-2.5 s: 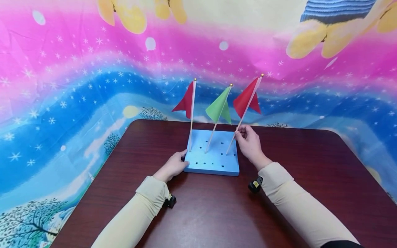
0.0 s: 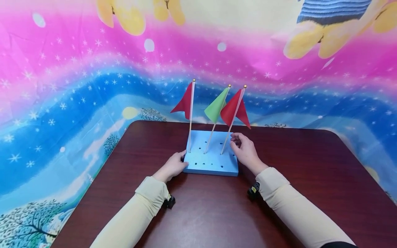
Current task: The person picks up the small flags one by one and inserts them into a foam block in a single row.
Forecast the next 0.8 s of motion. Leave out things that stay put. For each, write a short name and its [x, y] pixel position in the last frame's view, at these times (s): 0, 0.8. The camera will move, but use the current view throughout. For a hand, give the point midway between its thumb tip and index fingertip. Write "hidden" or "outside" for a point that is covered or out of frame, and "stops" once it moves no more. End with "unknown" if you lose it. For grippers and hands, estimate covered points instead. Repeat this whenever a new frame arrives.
right hand: [233, 139] [246, 144]

